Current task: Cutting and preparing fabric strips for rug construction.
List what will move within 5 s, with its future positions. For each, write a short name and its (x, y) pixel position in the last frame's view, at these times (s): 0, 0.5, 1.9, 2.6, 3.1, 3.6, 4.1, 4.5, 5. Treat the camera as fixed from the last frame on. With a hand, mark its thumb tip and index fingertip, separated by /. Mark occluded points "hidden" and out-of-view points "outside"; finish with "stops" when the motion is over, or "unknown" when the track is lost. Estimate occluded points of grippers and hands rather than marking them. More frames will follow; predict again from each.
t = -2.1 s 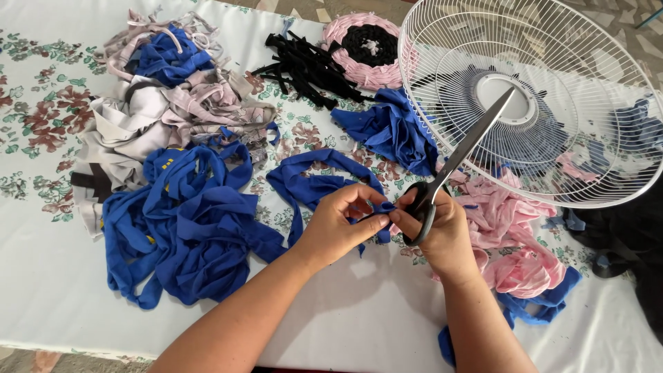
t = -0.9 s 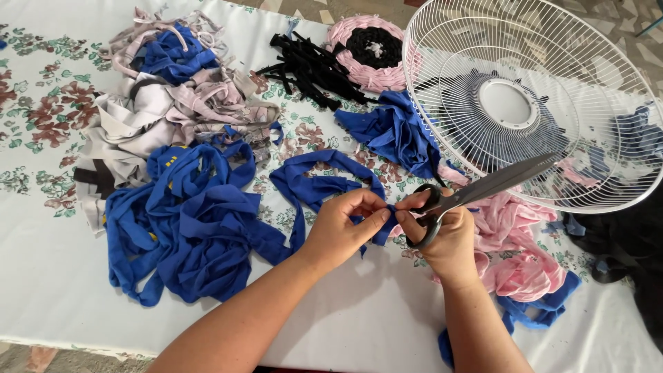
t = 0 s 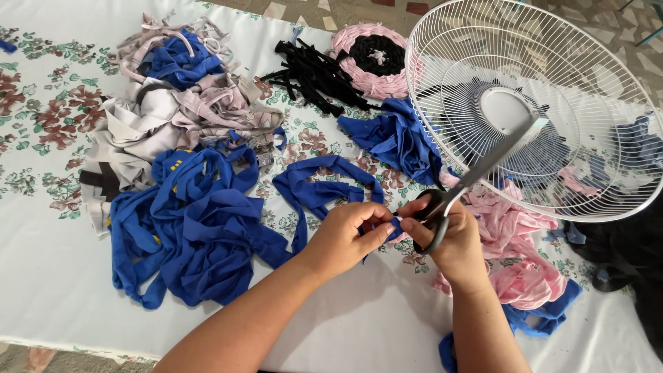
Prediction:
black-handled scissors: (458, 189) (460, 191) (392, 216) (427, 181) (431, 196) stops
long blue fabric strip: (365, 181) (364, 181) (336, 170) (345, 171) (351, 172) (393, 185) (361, 177) (355, 190) (363, 197)
thin black fabric strip: hidden hidden (370, 229) (370, 229) (370, 229) (370, 229) (370, 229) (362, 268) (361, 272)
left hand: (392, 231)/(392, 224) (393, 221)/(391, 216) (366, 200)/(360, 202) (366, 196)/(365, 192) (379, 207)/(369, 188) (348, 187)/(342, 175) (276, 134)/(275, 132) (260, 134)/(258, 130) (307, 149)/(307, 142)
right hand: (398, 226)/(414, 212) (394, 224)/(410, 210) (387, 269)/(411, 248) (428, 220)/(445, 198) (397, 210)/(398, 194) (474, 196)/(462, 187) (422, 199)/(419, 190) (420, 242)/(400, 236) (372, 259)/(353, 236)

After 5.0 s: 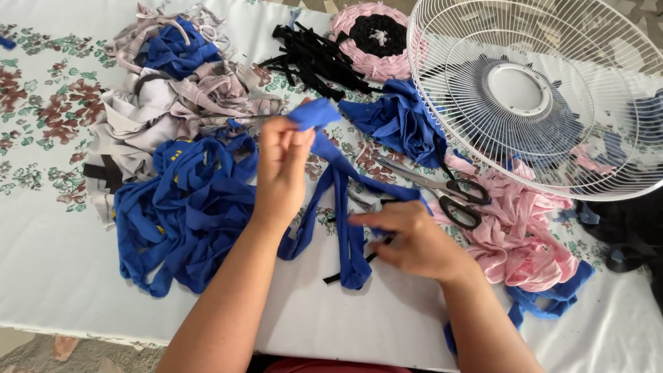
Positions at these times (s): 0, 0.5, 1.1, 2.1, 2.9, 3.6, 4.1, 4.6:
long blue fabric strip: (363, 182) (391, 201) (388, 185) (399, 196) (393, 206) (385, 195) (386, 197) (388, 200)
left hand: (304, 134)/(304, 128) (403, 230)/(398, 184) (377, 185)/(382, 178) (385, 205)/(387, 220) (382, 204)/(384, 195) (382, 193)/(378, 188) (385, 197)/(384, 192) (384, 205)/(383, 198)
right hand: (374, 246)/(354, 222) (402, 204)/(405, 207) (417, 194)/(411, 191) (420, 193)/(428, 169) (403, 205)/(414, 175) (397, 207)/(400, 200) (389, 206)/(396, 200) (396, 199)/(400, 194)

